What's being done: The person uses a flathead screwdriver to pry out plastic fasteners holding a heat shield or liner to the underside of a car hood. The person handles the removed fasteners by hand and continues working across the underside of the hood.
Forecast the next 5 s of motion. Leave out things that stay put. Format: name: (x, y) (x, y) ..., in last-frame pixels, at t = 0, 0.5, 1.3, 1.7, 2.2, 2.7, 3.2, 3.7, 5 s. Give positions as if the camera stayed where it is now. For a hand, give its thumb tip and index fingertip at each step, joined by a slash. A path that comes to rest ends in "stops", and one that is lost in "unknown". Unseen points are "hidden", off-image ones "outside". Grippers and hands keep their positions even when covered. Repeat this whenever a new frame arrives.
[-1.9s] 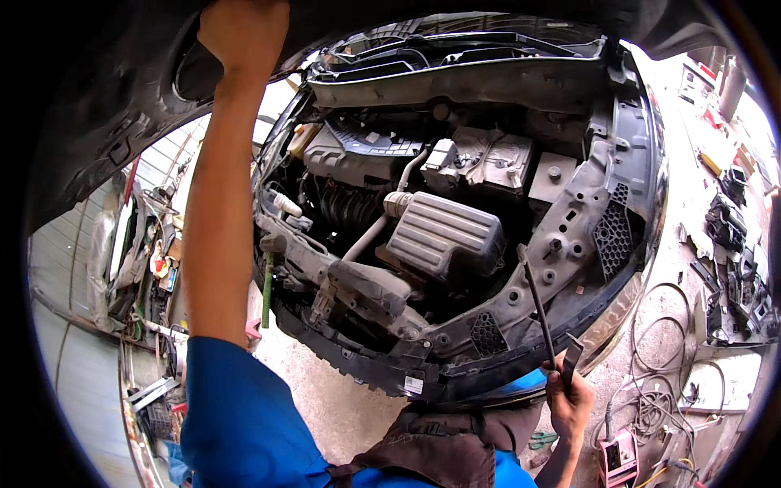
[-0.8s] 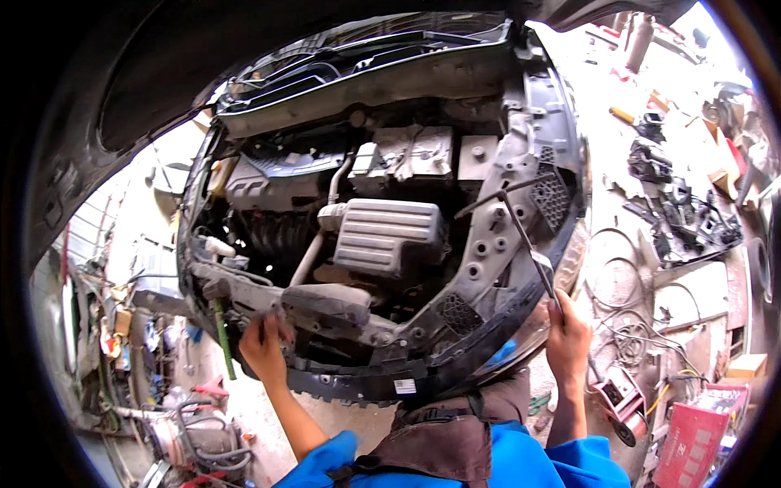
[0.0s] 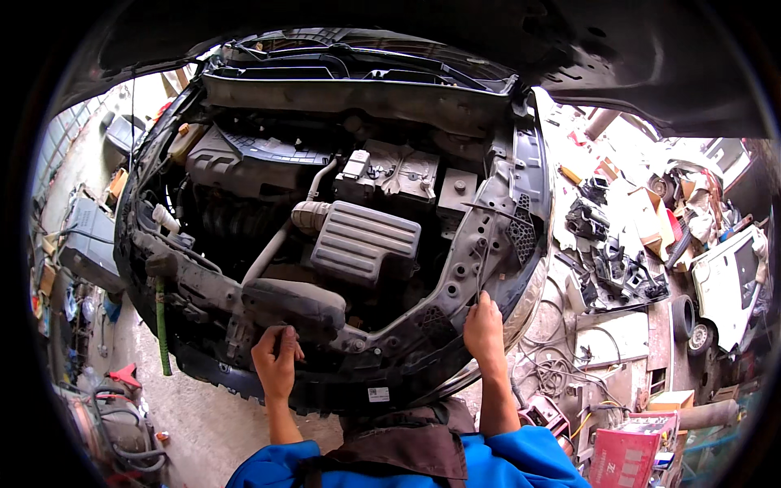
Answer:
black T-handle socket wrench: (483, 262) (489, 243) stops
flat metal pry tool with blue band: (483, 290) (563, 228) (570, 78) (566, 74) (570, 72) (569, 62) (553, 77) (552, 65) (583, 71)
left hand: (290, 328)/(296, 338) (364, 286)/(352, 308) (395, 315)/(379, 329) (393, 319)/(379, 333) (388, 320)/(378, 336) (391, 318)/(379, 335) (390, 316)/(377, 335) (391, 322)/(385, 339) (387, 326)/(379, 348)
right hand: (476, 306)/(483, 294) (564, 246)/(560, 247) (568, 79)/(574, 94) (560, 70)/(569, 98) (559, 76)/(570, 83) (562, 69)/(566, 77) (566, 86)/(548, 83) (561, 69)/(560, 71) (590, 90)/(597, 90)

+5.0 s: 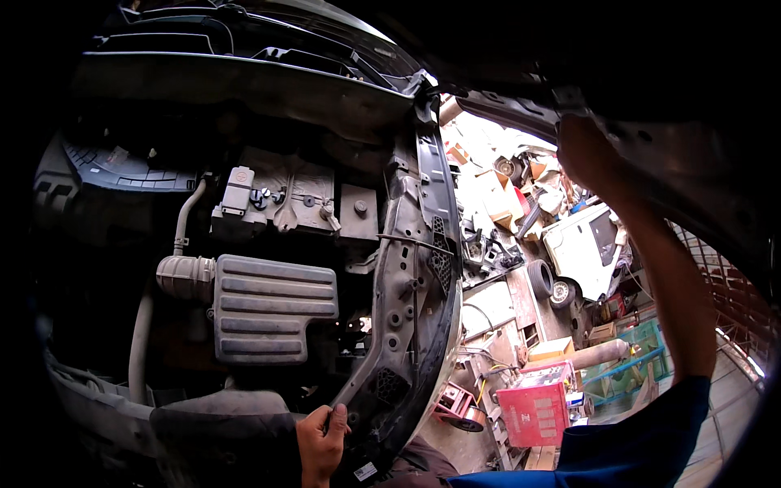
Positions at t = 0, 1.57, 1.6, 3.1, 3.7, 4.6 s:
black T-handle socket wrench: (415, 273) (415, 273) (415, 273) (437, 274) (494, 117) (489, 69)
flat metal pry tool with blue band: (558, 115) (533, 118) (532, 115) (512, 110) (510, 111) (520, 117)
left hand: (341, 406)/(338, 429) (441, 346)/(435, 361) (455, 331)/(448, 344) (432, 321)/(423, 309) (494, 151)/(493, 143) (512, 73)/(495, 73)
right hand: (560, 135)/(564, 136) (532, 142)/(529, 135) (536, 141)/(531, 134) (502, 140)/(523, 137) (494, 141)/(520, 136) (506, 149)/(531, 140)

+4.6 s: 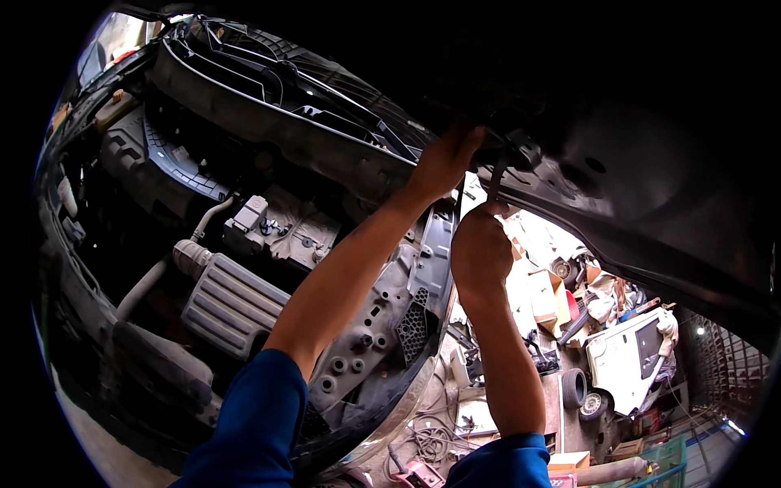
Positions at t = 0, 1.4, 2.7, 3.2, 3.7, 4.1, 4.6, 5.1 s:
black T-handle socket wrench: (459, 132) hidden hidden hidden (418, 263) (378, 283) (393, 279) (398, 296)
flat metal pry tool with blue band: (495, 183) (479, 183) (509, 196) (524, 194) (492, 214) (471, 271) (417, 292) (406, 337)
left hand: (479, 133)/(471, 137) (490, 122)/(472, 124) (480, 124)/(479, 134) (481, 128)/(482, 141) (469, 157)/(474, 168) (431, 185)/(429, 201) (446, 203)/(431, 219) (279, 207)/(282, 199)
right hand: (478, 217)/(508, 208) (464, 216)/(463, 200) (526, 224)/(504, 214) (540, 221)/(529, 217) (507, 247)/(500, 246) (462, 309)/(461, 314) (384, 310)/(393, 312) (385, 354)/(391, 358)

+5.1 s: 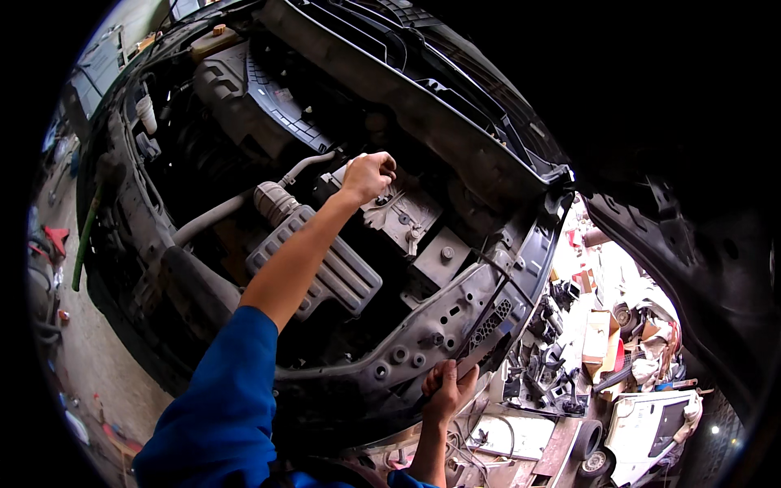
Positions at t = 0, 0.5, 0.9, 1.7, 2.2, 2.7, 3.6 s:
black T-handle socket wrench: (487, 307) (481, 316) (467, 279) (386, 248) (364, 224) (213, 245) outside
flat metal pry tool with blue band: (481, 351) (480, 351) (485, 307) (530, 258) (643, 280) (584, 204) (487, 205)
black hood insulation liner: (598, 91) (598, 91) (598, 91) (598, 91) (623, 55) outside outside
left hand: (390, 178)/(396, 171) (389, 186)/(394, 174) (481, 218)/(476, 231) (417, 163)/(430, 186) (385, 127)/(406, 154) (187, 113)/(228, 131) outside
right hand: (454, 361)/(457, 367) (452, 364)/(456, 368) (442, 323)/(451, 329) (510, 269)/(503, 282) (665, 251)/(706, 222) (566, 196)/(614, 164) (487, 209)/(518, 173)

